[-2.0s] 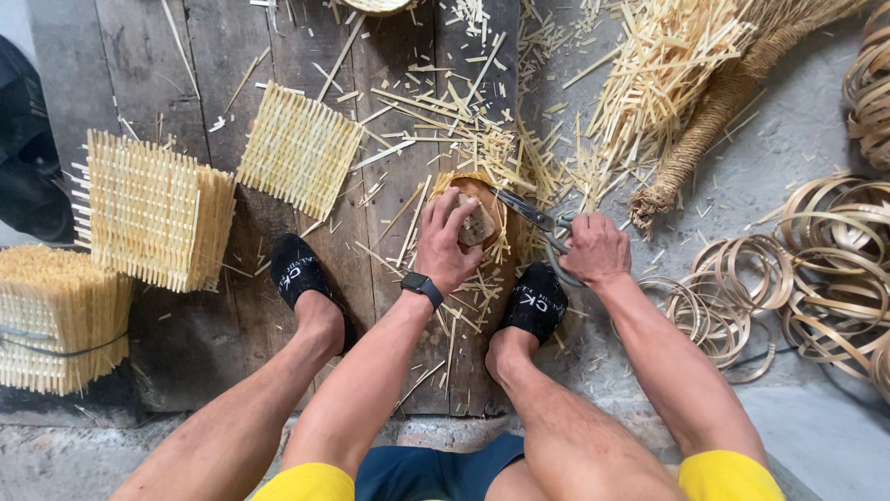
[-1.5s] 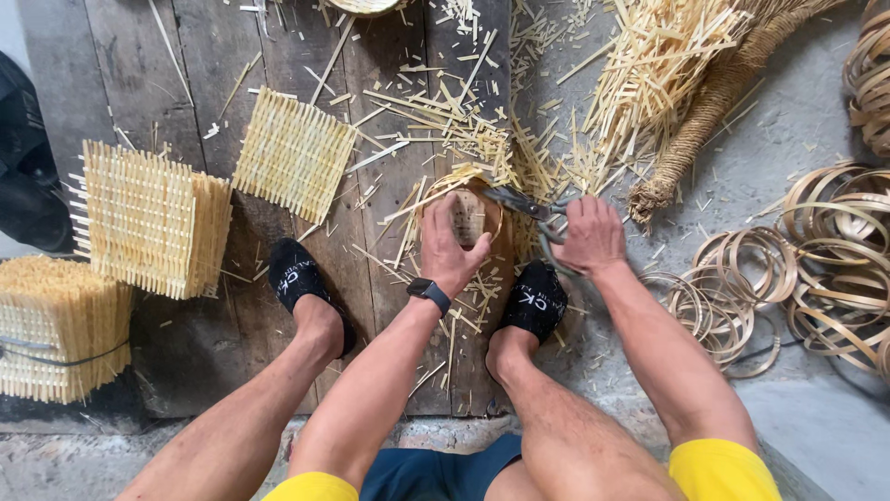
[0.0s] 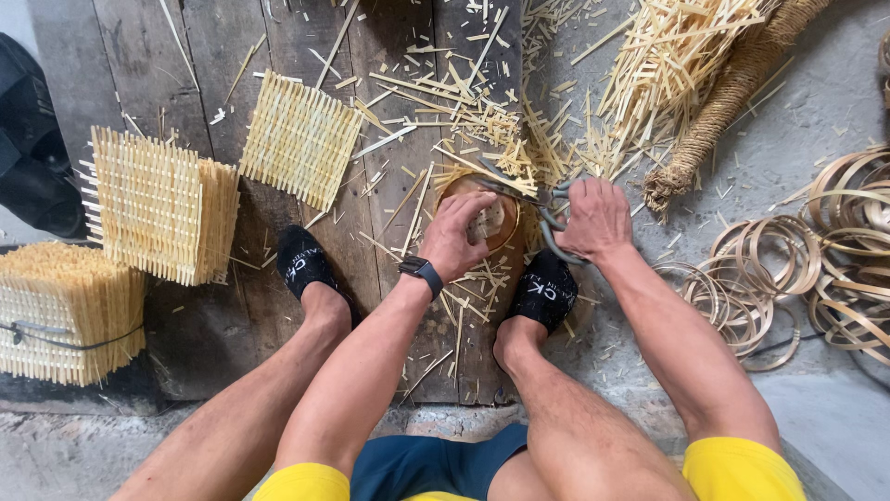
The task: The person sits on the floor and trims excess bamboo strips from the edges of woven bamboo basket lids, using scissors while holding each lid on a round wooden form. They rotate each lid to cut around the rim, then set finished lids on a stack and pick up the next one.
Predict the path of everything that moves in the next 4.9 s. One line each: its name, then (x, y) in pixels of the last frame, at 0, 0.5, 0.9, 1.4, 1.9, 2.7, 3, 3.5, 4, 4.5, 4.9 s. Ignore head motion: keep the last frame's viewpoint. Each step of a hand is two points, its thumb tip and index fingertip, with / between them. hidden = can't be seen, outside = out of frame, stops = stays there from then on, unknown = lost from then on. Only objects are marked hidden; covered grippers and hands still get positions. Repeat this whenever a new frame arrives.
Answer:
large metal scissors: (535, 203) (542, 199) (548, 204) (543, 201) (560, 196) (608, 170) stops
round wooden form with block handle: (480, 216) (473, 214) (476, 216) (469, 211) (465, 206) (472, 218) (482, 237) (471, 231) (475, 221) (501, 211) (521, 218)
round woven bamboo lid: (477, 212) (473, 210) (476, 211) (469, 211) (464, 207) (470, 214) (482, 229) (471, 231) (472, 223) (489, 201) (455, 210)
left hand: (479, 243)/(491, 199) (459, 249)/(484, 212) (478, 252)/(489, 208) (469, 232)/(464, 184) (451, 234)/(479, 191) (453, 185)/(454, 174) (470, 197)/(470, 184) (448, 247)/(454, 245) (452, 225)/(454, 224) (476, 192)/(480, 185) (441, 151)/(445, 180)
right hand: (557, 216)/(581, 200) (580, 202)/(583, 201) (570, 211)/(583, 206) (572, 210)/(586, 208) (571, 204)/(593, 206) (552, 211)/(569, 188) (511, 213)/(511, 207) (507, 237)/(505, 238) (514, 226)/(506, 230) (492, 229)/(498, 229) (538, 220)/(527, 222)

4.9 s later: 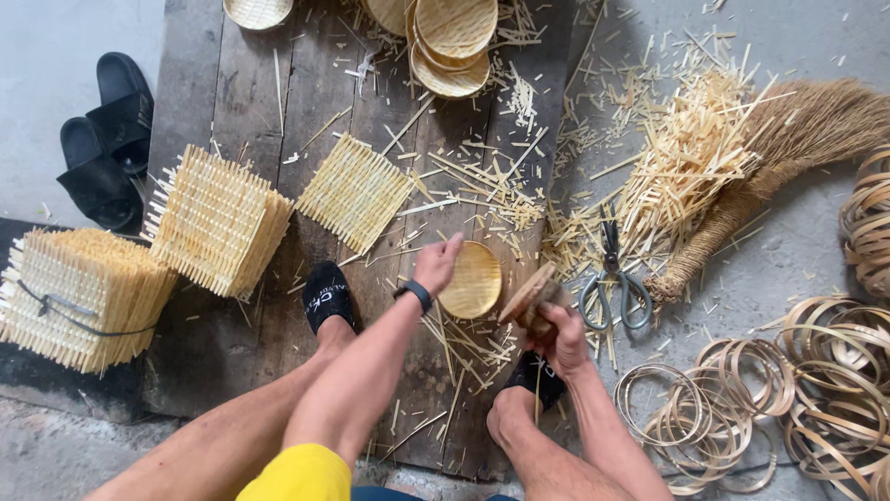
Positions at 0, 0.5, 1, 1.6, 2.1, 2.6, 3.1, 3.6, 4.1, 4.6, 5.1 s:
round wooden form with block handle: (528, 298) (529, 299) (485, 293) (481, 289) hidden hidden hidden hidden hidden hidden hidden
woven bamboo mat / lid piece: (355, 193) (355, 193) (355, 193) (358, 170) (482, 287) (476, 285) (484, 288) stops
thin bamboo ring: (659, 405) (659, 405) (659, 405) (659, 405) (659, 405) (659, 405) (647, 404) (685, 362) (797, 358) (602, 435) (525, 413)
thin bamboo ring: hidden hidden hidden hidden hidden hidden (642, 407) (675, 361) (783, 324) (720, 286) (720, 286)
left hand: (467, 226)/(463, 252) (506, 199)/(497, 231) (435, 244)/(419, 220) (348, 211)/(347, 193) (441, 288)/(414, 259) (422, 281)/(414, 265) (384, 258)/(369, 240) (427, 255)/(420, 236) (588, 351)/(597, 329) (538, 308)/(547, 333) (473, 252)/(476, 313)
right hand: (544, 303)/(533, 303) (542, 304)/(528, 297) (502, 301)/(503, 286) (535, 292)/(529, 284) (516, 300)/(519, 294) (553, 309)/(559, 303) (675, 414)/(683, 419) (713, 375)/(720, 375) (740, 347)/(756, 356) (556, 343)/(570, 328) (476, 310)/(493, 307)

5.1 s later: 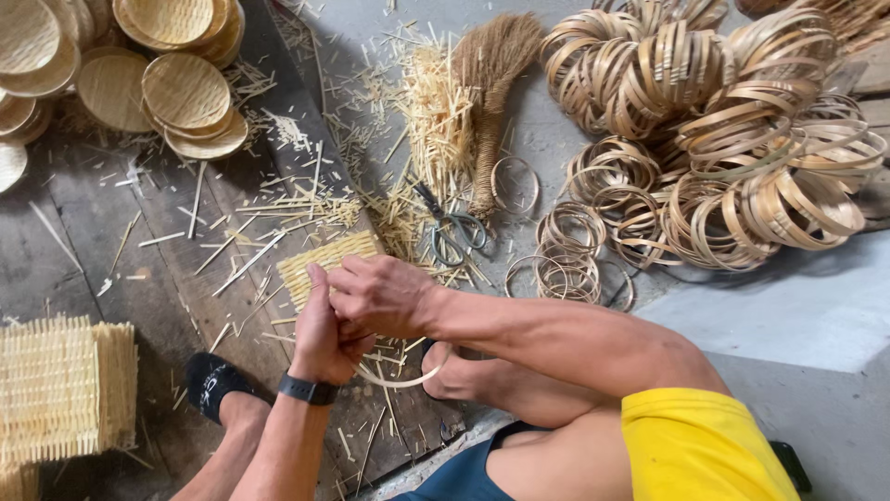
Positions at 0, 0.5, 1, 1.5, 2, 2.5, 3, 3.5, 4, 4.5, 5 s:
thin bamboo ring: (396, 342) (306, 268) (336, 310) (339, 317) (329, 294) (350, 289) stops
left hand: (311, 263)/(343, 308) (248, 260)/(270, 253) (316, 252)/(309, 276) (333, 259)/(329, 283) (296, 264)/(318, 276) (326, 294)/(321, 286) (317, 292)/(314, 286) (323, 291)/(318, 283) (323, 285)/(319, 289) (357, 256)/(353, 254) (352, 254)/(351, 257)
right hand: (341, 306)/(352, 294) (380, 214)/(362, 239) (370, 234)/(404, 254) (369, 244)/(397, 264) (386, 255)/(378, 253) (392, 268)/(393, 257) (386, 269)/(386, 260) (388, 267)/(389, 259) (393, 274)/(393, 264) (378, 327)/(385, 343) (389, 283)/(397, 292)

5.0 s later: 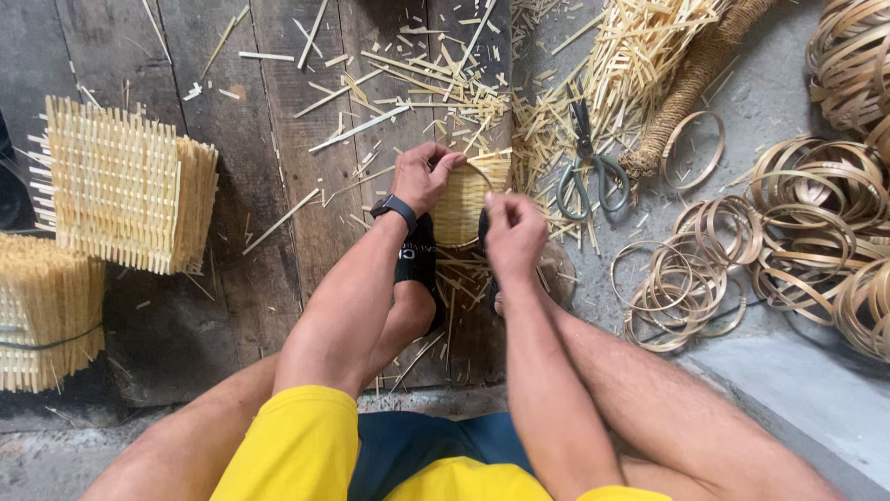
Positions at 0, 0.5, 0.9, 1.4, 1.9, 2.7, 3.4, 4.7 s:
large metal scissors: (585, 153) (585, 153) (585, 153) (585, 153) (572, 156) (514, 227) (526, 207) (507, 183)
woven bamboo mat / lid piece: (464, 198) (457, 203) (446, 208) (468, 163) (460, 194) (452, 176) (467, 182) (469, 194)
thin bamboo ring: (458, 203) (453, 208) (445, 211) (463, 154) (450, 193) (446, 179) (461, 188) (457, 198)
left hand: (462, 151)/(457, 153) (459, 150)/(443, 138) (419, 176)/(416, 176) (455, 160)/(443, 135) (449, 227)/(425, 192) (466, 208)/(451, 171) (499, 210)/(447, 179) (451, 228)/(467, 183)
right hand: (486, 200)/(489, 212) (486, 151)/(488, 155) (423, 162)/(441, 168) (659, 122)/(668, 117) (560, 199)/(588, 171) (500, 233)/(502, 250) (535, 232)/(562, 222) (531, 205)/(551, 188)

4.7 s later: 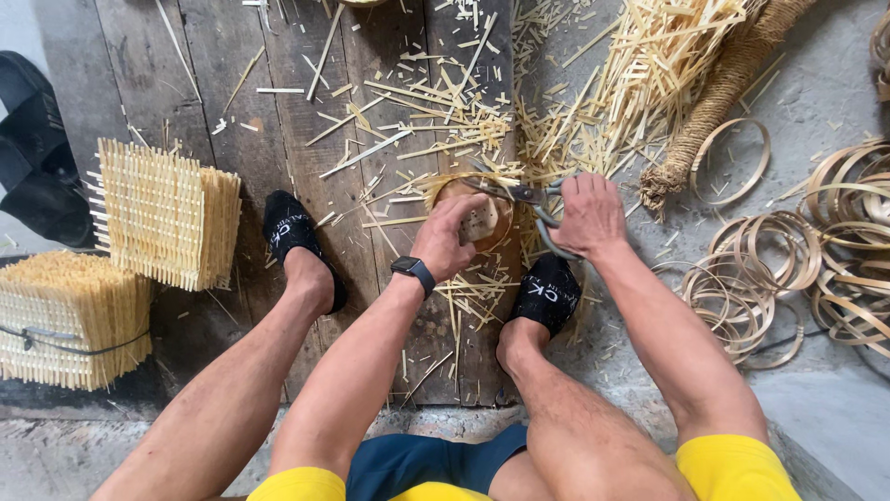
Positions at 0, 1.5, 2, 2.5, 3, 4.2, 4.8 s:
large metal scissors: (528, 196) (541, 197) (542, 199) (542, 199) (538, 200) (602, 170) (602, 170)
left hand: (467, 244)/(482, 199) (456, 246)/(485, 211) (452, 238)/(465, 188) (485, 243)/(477, 195) (471, 252)/(493, 219) (447, 210)/(458, 215) (446, 235)/(455, 227)
right hand: (556, 218)/(577, 200) (580, 204)/(587, 205) (577, 204)/(589, 204) (573, 209)/(593, 203) (582, 204)/(593, 207) (508, 235)/(507, 241) (518, 227)/(519, 219)

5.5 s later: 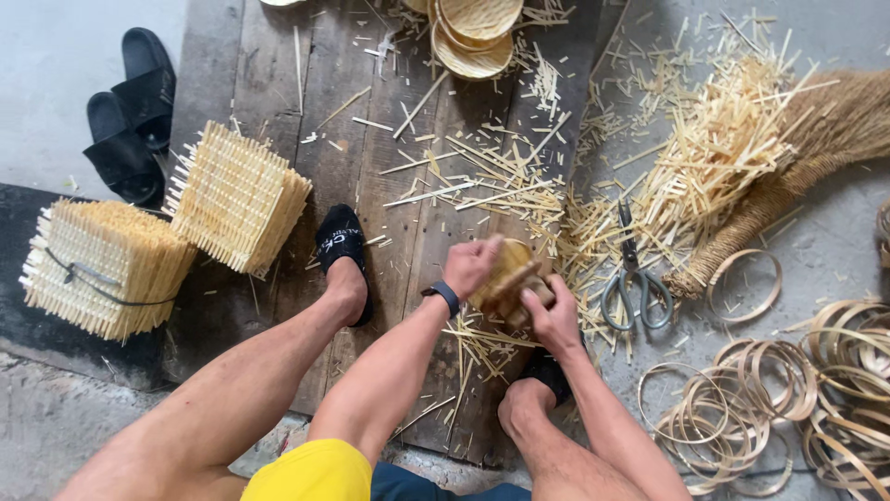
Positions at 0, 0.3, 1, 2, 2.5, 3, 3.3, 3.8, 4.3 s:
round wooden form with block handle: (520, 292) (553, 303) (504, 281) (503, 280) (508, 283) (503, 282) (491, 280) hidden hidden
woven bamboo mat / lid piece: (502, 271) (441, 225) (346, 26) stops
thin bamboo ring: (502, 271) (441, 225) (346, 26) stops
square woven bamboo mat: (229, 195) (229, 195) (229, 195) (221, 189) (219, 189) (176, 148) (368, 128) (486, 276) (470, 276)
left hand: (502, 233)/(502, 253) (416, 185)/(421, 203) (476, 252)/(475, 239) (240, 204)/(213, 190) (235, 207)/(221, 192) (171, 173)/(169, 164) (354, 205)/(365, 194) (454, 271)/(428, 251) (432, 270)/(423, 264)
right hand: (523, 291)/(532, 290) (576, 298)/(566, 287) (528, 283)/(526, 270) (538, 314)/(526, 317) (543, 319)/(530, 322) (541, 318)/(528, 320) (565, 291)/(538, 290) (521, 291)/(524, 290) (534, 280)/(540, 277)

